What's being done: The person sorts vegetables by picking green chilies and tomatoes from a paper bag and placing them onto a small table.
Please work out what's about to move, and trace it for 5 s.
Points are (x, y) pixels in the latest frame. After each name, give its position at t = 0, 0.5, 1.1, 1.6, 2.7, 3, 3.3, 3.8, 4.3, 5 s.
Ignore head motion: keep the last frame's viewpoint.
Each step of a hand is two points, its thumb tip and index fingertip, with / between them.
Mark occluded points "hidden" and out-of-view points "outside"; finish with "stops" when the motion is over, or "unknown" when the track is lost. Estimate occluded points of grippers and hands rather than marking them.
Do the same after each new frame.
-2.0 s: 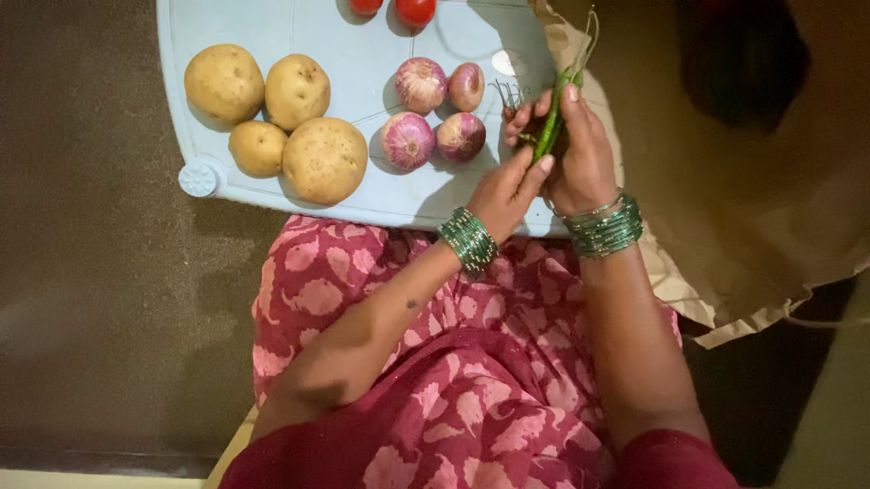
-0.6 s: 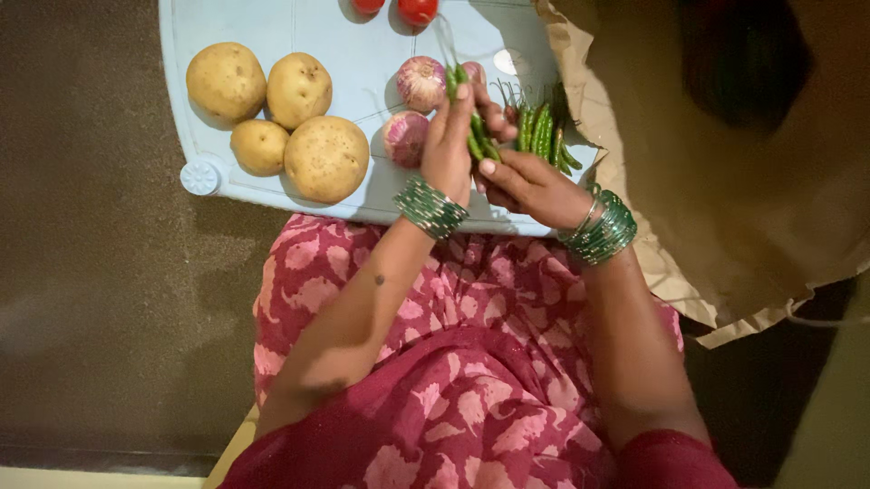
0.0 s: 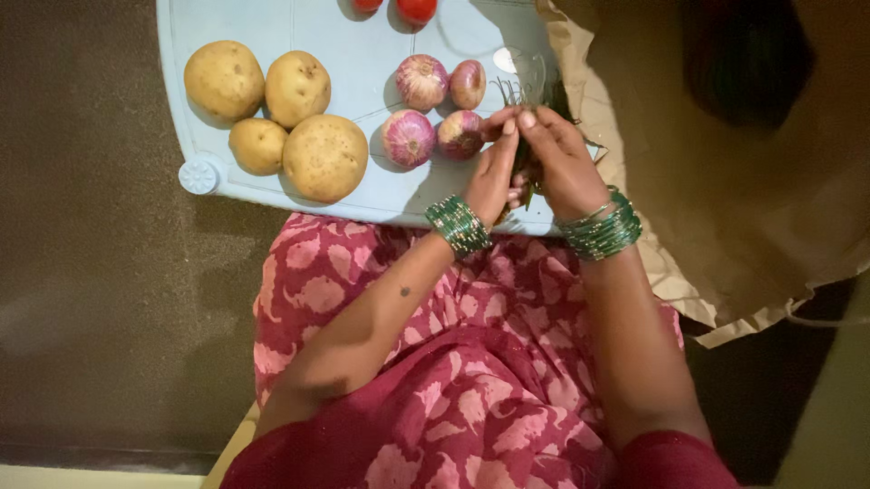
small bunch of green chilies: (523, 147) (530, 129) (601, 116) (544, 140) (534, 135) stops
left hand: (510, 123)/(532, 154) (529, 142)/(542, 143) (550, 189)/(541, 198) (535, 165)/(517, 127) (539, 166)/(518, 126) (539, 166)/(518, 128) (539, 166)/(518, 127) (545, 170)/(535, 128) (558, 173)/(556, 135) (538, 149)/(539, 117)
right hand: (528, 121)/(502, 132) (539, 107)/(512, 128) (631, 70)/(603, 93) (542, 129)/(563, 112) (551, 136)/(555, 120) (551, 133)/(551, 121) (581, 117)/(583, 111) (673, 104)/(694, 79) (626, 111)/(644, 103) (683, 86)/(699, 70)

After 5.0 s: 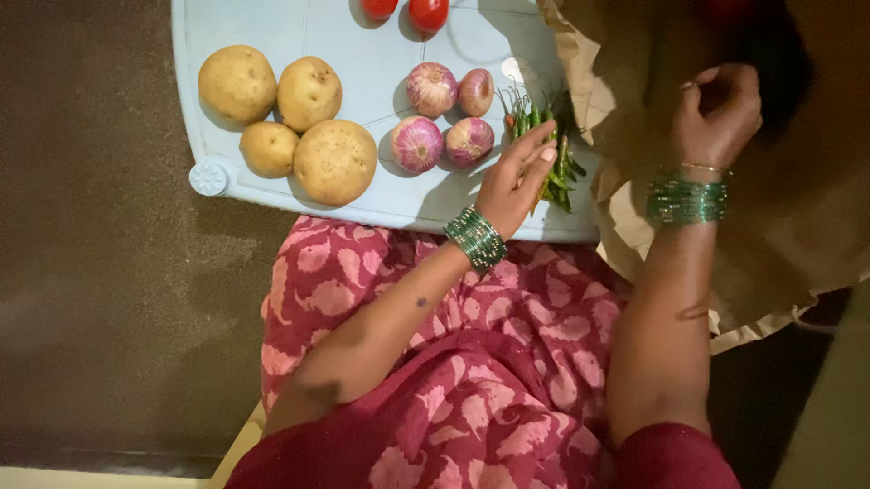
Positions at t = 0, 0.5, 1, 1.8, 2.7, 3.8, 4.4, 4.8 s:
red chili: hidden (520, 123) (524, 136) (508, 137) (506, 138) hidden (469, 127) (466, 127)
long green chili: hidden (655, 68) (648, 86) (539, 109) (516, 133) (519, 130) (479, 119) (476, 120)
left hand: (550, 153)/(551, 121) (525, 123)/(534, 97) (521, 125)/(541, 111) (502, 107)/(519, 97) (503, 105)/(527, 101) (503, 103)/(526, 103) (448, 73)/(468, 70) (444, 73)/(467, 72)
right hand: (696, 92)/(712, 76) (527, 165)/(534, 148) (629, 94)/(644, 80) (547, 137)/(554, 120) (510, 143)/(505, 131) (519, 128)/(504, 156) (499, 152)/(492, 187) (496, 156)/(488, 187)

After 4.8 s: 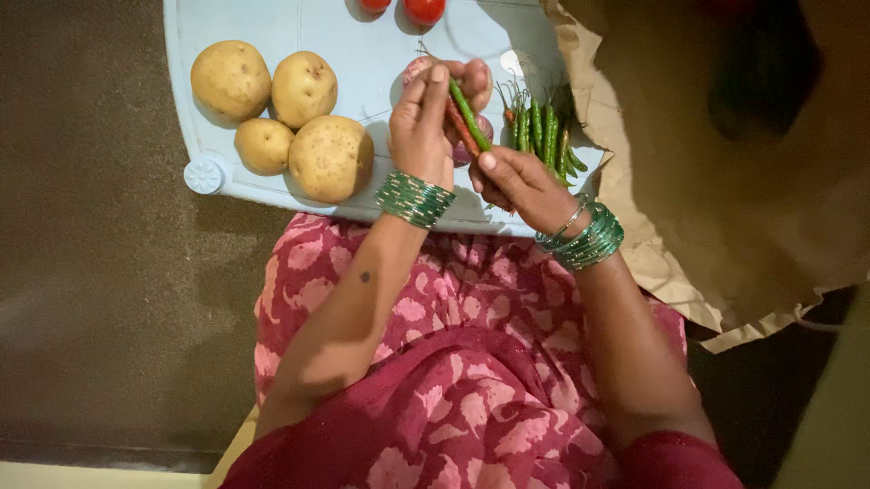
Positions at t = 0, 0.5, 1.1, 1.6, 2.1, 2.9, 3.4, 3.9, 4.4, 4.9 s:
red chili: (461, 125) (455, 103) (499, 106) (545, 135) (583, 114) hidden hidden (483, 130) (482, 118) (479, 94)
long green chili: (469, 117) (466, 99) (511, 98) (558, 123) (602, 98) (516, 134) (517, 136) (491, 125) (499, 105) (494, 89)
left hand: (438, 71)/(461, 70) (451, 75)/(477, 70) (503, 114)/(519, 125) (545, 163)/(542, 160) (543, 176)/(525, 180) (509, 105)/(534, 107) (505, 108)/(527, 119) (470, 90)/(495, 99) (491, 97)/(514, 94) (491, 99)/(515, 107)
right hand: (490, 153)/(483, 185) (485, 154)/(485, 180) (540, 105)/(512, 119) (567, 94)/(538, 118) (607, 80)/(573, 96) (521, 120)/(494, 139) (519, 135)/(505, 164) (503, 137)/(489, 170) (506, 133)/(493, 164) (493, 150)/(489, 174)

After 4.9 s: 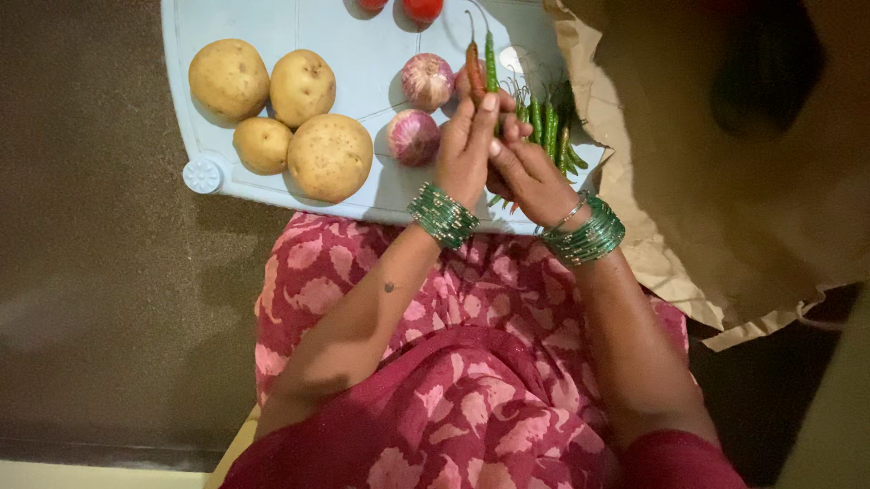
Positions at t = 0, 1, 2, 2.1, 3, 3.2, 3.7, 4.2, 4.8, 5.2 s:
red chili: (477, 90) (551, 127) (594, 116) (581, 120) (531, 148) (529, 148) hidden hidden hidden (516, 148)
long green chili: (492, 84) (567, 127) (607, 106) (591, 116) (541, 134) (535, 135) (532, 131) (530, 132) (541, 139) (541, 139)
left hand: (489, 95)/(514, 103) (552, 164)/(544, 167) (545, 162)/(540, 152) (538, 151)/(534, 135) (528, 152)/(519, 120) (530, 152)/(521, 120) (531, 157)/(521, 127) (535, 158)/(524, 123) (535, 157)/(537, 129) (603, 150)/(615, 134)
right hand: (492, 146)/(488, 171) (569, 91)/(549, 89) (631, 76)/(578, 88) (602, 84)/(560, 84) (555, 146)/(551, 89) (552, 145)/(553, 87) (552, 141)/(542, 123) (560, 135)/(548, 119) (691, 104)/(698, 83) (709, 117)/(722, 102)

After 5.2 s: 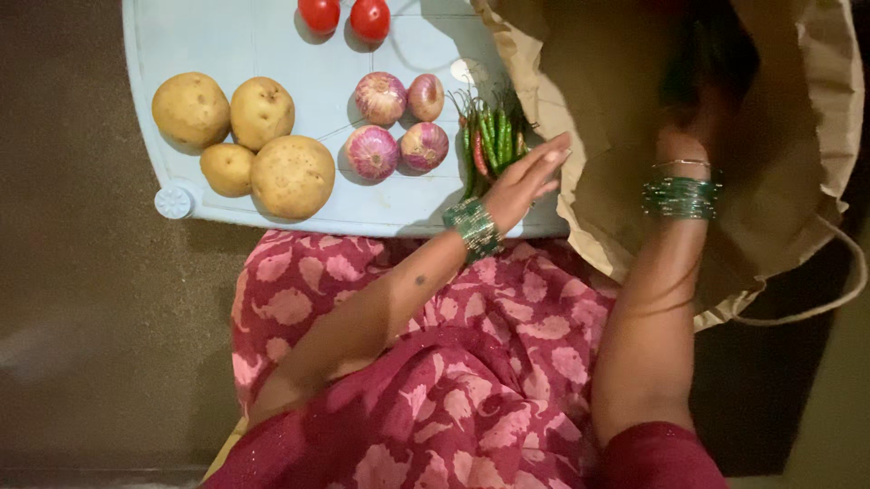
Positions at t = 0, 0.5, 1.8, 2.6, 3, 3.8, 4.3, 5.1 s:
few short green chilies: hidden hidden (515, 150) (449, 247) (444, 255) (452, 254) (452, 252) (451, 245)
left hand: (554, 152)/(568, 134) (658, 68)/(666, 42) (509, 147)/(506, 139) (433, 222)/(463, 212) (440, 221)/(466, 210) stops
right hand: (668, 107)/(680, 91) (655, 108)/(674, 89) (514, 160)/(516, 158) (443, 258)/(431, 234) (452, 239)/(437, 232) (453, 243)/(443, 257) (453, 246)/(441, 253) (444, 250)/(433, 250)

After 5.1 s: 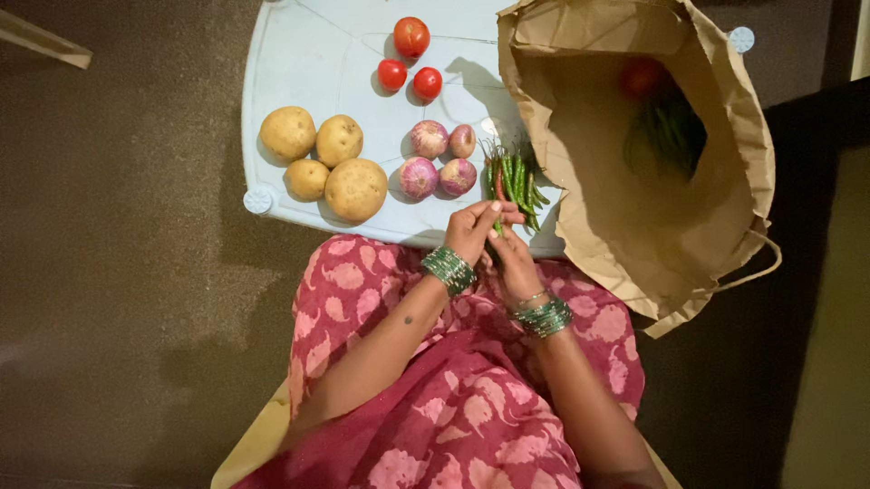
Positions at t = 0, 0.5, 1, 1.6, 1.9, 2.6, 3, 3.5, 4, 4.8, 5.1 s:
few short green chilies: (498, 228) (496, 221) (478, 217) (501, 227) (510, 227) (540, 217) (498, 236) (490, 228) (490, 219) (514, 186) (514, 176)
left hand: (495, 203)/(512, 207) (497, 207)/(513, 207) (477, 192)/(494, 197) (493, 211)/(508, 226) (509, 236)/(519, 235) (516, 258)/(509, 262) (492, 216)/(510, 213) (487, 209)/(506, 218) (489, 205)/(504, 216) (508, 197)/(510, 185) (505, 191)/(502, 173)
right hand: (492, 232)/(483, 232) (492, 237)/(480, 232) (477, 253)/(475, 261) (507, 219)/(490, 212) (523, 206)/(505, 221) (551, 191)/(534, 215) (502, 212)/(493, 238) (497, 222)/(485, 234) (489, 241)/(483, 226) (510, 212)/(517, 201) (514, 201)/(524, 195)

